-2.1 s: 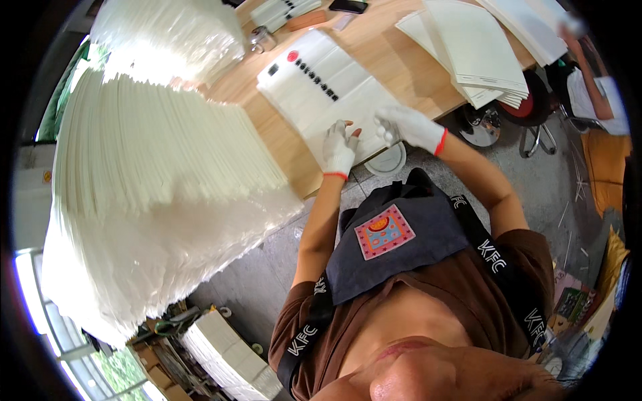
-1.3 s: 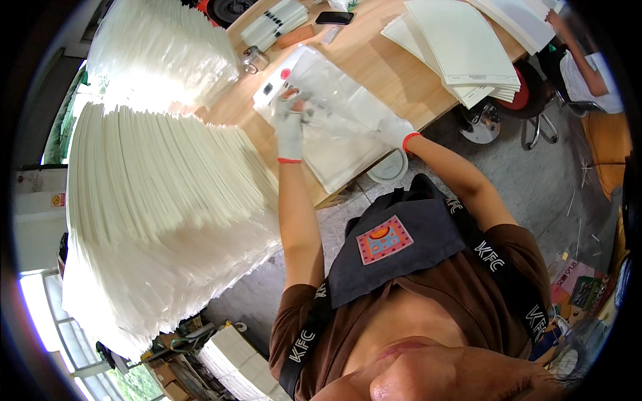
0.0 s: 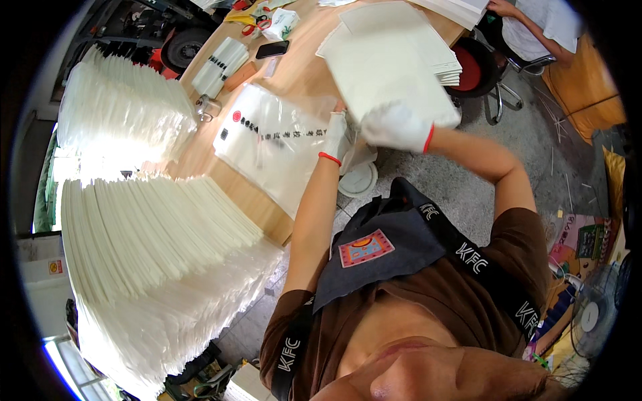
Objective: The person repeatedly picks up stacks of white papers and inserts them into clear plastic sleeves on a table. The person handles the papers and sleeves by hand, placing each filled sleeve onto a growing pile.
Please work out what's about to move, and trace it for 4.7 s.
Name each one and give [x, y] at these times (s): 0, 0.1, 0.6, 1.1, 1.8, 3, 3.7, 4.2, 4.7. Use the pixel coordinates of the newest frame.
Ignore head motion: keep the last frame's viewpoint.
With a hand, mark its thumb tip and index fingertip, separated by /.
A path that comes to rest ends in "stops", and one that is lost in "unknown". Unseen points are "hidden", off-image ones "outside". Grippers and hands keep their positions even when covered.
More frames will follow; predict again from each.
clear printed plastic sleeve: [291, 138] [291, 142] [296, 165] [279, 172] [286, 163] [314, 167] [74, 305] hidden hidden
stack of white papers: [387, 75] [379, 102] [372, 116] [304, 163] [312, 175] [307, 163] [63, 298] hidden hidden
clear printed plastic sleeve: hidden hidden hidden hidden hidden [249, 123] [249, 123] [249, 123] [284, 145]
left hand: [347, 107]/[357, 106] [346, 123]/[349, 117] [368, 152]/[353, 127] [321, 177]/[314, 152] [334, 175]/[331, 165] [312, 238]/[313, 237] unknown
right hand: [377, 126]/[378, 118] [382, 134]/[380, 120] [377, 131]/[381, 129] [360, 162]/[361, 153] [337, 164]/[334, 152] [384, 160]/[383, 162] [72, 198]/[92, 200] [91, 251]/[104, 247] [336, 159]/[340, 167]

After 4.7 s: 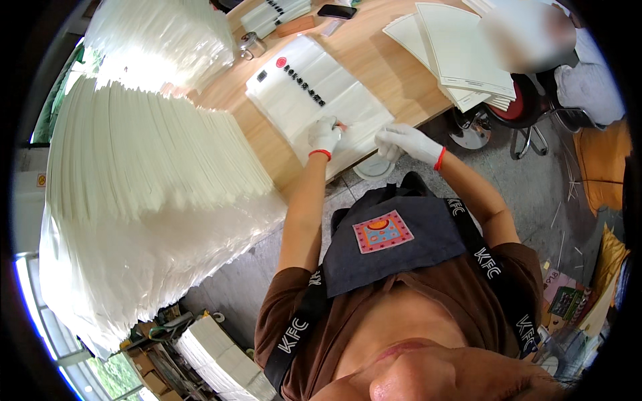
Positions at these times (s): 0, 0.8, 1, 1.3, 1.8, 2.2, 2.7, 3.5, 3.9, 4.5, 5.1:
clear printed plastic sleeve: [321, 105] [321, 99] [324, 98] [347, 122] [320, 104] [329, 99] [327, 112] [303, 105] [328, 101] [338, 143] [344, 139]
stack of white papers: [463, 50] [463, 50] [463, 50] [463, 50] [476, 52] [482, 55] [440, 111] [395, 140] [342, 107] [342, 156] [337, 128]
left hand: [342, 128]/[339, 125] [287, 89]/[288, 88] [317, 84]/[316, 79] [400, 146]/[407, 139] [371, 108]/[374, 101] [409, 98]/[410, 95] [402, 141]/[396, 115] [357, 166]/[354, 150] [406, 139]/[417, 128] [323, 198]/[317, 201] [326, 222]/[325, 224]
right hand: [379, 134]/[378, 143] [357, 118]/[366, 120] [366, 116]/[367, 117] [362, 138]/[360, 132] [450, 89]/[450, 83] [448, 89]/[451, 83] [443, 124]/[435, 114] [400, 135]/[398, 132] [360, 128]/[354, 115] [408, 163]/[410, 158] [424, 169]/[427, 172]

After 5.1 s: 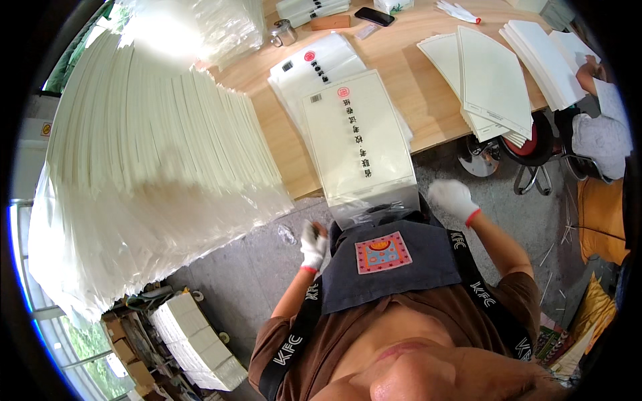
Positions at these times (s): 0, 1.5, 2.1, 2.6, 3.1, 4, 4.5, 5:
clear printed plastic sleeve: [316, 65] [316, 65] [342, 103] [347, 101] [346, 112] [340, 116] [345, 133] [333, 126]
stack of white papers: [495, 80] [495, 80] [495, 80] [495, 80] [495, 80] [446, 127] [436, 128] [399, 158]
left hand: [325, 224]/[324, 226] [340, 173]/[333, 161] [357, 132]/[355, 131] [323, 85]/[322, 78] [400, 151]/[405, 143] [406, 130]/[413, 129] [397, 149]/[401, 114] [368, 179]/[371, 160]
right hand: [432, 189]/[433, 192] [333, 102]/[340, 121] [377, 148]/[374, 158] [382, 129]/[390, 133] [372, 142]/[369, 126] [443, 153]/[448, 142] [443, 148]/[444, 142] [412, 157]/[411, 156]

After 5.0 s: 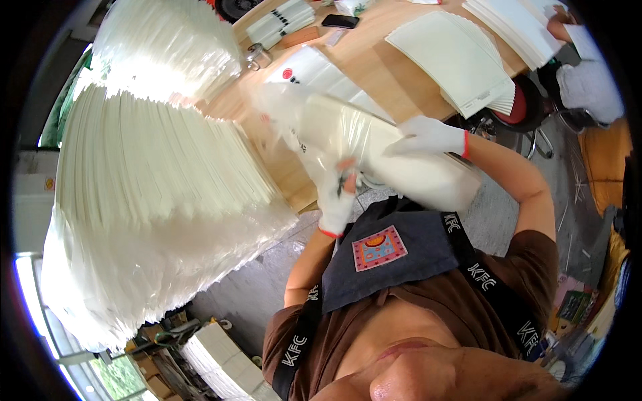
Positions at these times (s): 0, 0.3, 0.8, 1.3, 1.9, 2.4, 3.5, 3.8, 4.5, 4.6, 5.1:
clear printed plastic sleeve: [316, 135] [322, 125] [335, 140] [352, 164] [351, 147] [148, 170] hidden hidden hidden hidden hidden
stack of white papers: [386, 152] [358, 121] [348, 152] [356, 162] [349, 137] [127, 151] hidden hidden hidden hidden hidden
clear printed plastic sleeve: hidden hidden hidden [293, 85] [293, 85] [293, 85] [322, 114] [329, 112] [336, 133] [337, 124] [329, 112]
left hand: [359, 178]/[359, 160] [386, 148]/[394, 137] [373, 183]/[372, 178] [344, 237]/[340, 242] [331, 202]/[332, 204] [68, 300]/[53, 276] [346, 140]/[343, 139] [342, 125]/[340, 130] [392, 146]/[399, 137] [393, 147]/[398, 140] [390, 117]/[393, 113]
right hand: [398, 148]/[397, 148] [372, 137]/[366, 125] [398, 141]/[397, 133] [422, 207]/[433, 207] [403, 162]/[400, 158] [251, 69]/[237, 80] [378, 147]/[378, 158] [359, 131]/[357, 137] [333, 133]/[345, 131] [347, 140]/[357, 135] [472, 113]/[466, 102]

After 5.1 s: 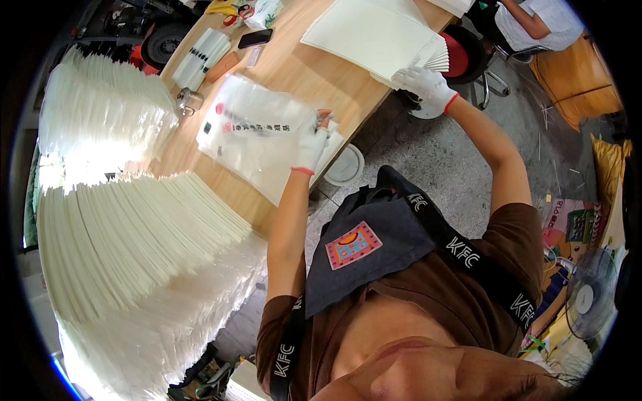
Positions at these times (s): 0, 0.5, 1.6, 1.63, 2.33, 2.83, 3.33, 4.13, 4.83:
clear printed plastic sleeve: [266, 135] [270, 144] [252, 151] [254, 149] [288, 169] [297, 167] [265, 172] hidden hidden
stack of white papers: [369, 40] [359, 109] [297, 150] [291, 141] [290, 179] [285, 160] [246, 176] hidden hidden
clear printed plastic sleeve: hidden hidden hidden hidden hidden [226, 115] [226, 115] [226, 115] [265, 139]
left hand: [327, 118]/[328, 112] [328, 129]/[334, 120] [323, 172]/[324, 156] [324, 162]/[326, 146] [300, 223]/[296, 228] [319, 243]/[317, 246] [273, 200]/[267, 215] [119, 400]/outside [285, 154]/[286, 154]
right hand: [408, 84]/[398, 75] [392, 115]/[385, 109] [320, 141]/[316, 133] [319, 142]/[314, 131] [364, 162]/[370, 158] [400, 184]/[403, 180] [328, 164]/[318, 164] [49, 268]/[69, 270] [333, 164]/[334, 173]

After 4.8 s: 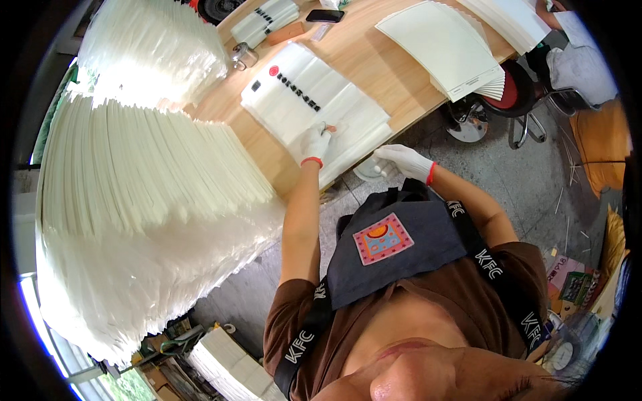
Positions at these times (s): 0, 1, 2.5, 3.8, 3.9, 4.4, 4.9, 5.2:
clear printed plastic sleeve: [316, 110] [333, 116] [335, 123] [334, 135] [338, 143] [346, 143] [336, 142] [231, 119]
stack of white papers: [441, 48] [441, 48] [415, 89] [348, 158] [348, 157] [344, 132] [331, 134] [208, 101]
left hand: [329, 131]/[330, 131] [393, 133]/[395, 128] [339, 109]/[332, 84] [323, 191]/[318, 193] [329, 208]/[322, 214] [338, 231]/[338, 228] [319, 184]/[315, 191] [178, 217]/[171, 200]
right hand: [378, 152]/[375, 161] [337, 125]/[333, 121] [436, 128]/[435, 117] [402, 146]/[401, 136] [416, 165]/[422, 162] [435, 192]/[440, 192] [385, 159]/[377, 158] [311, 89]/[295, 79]

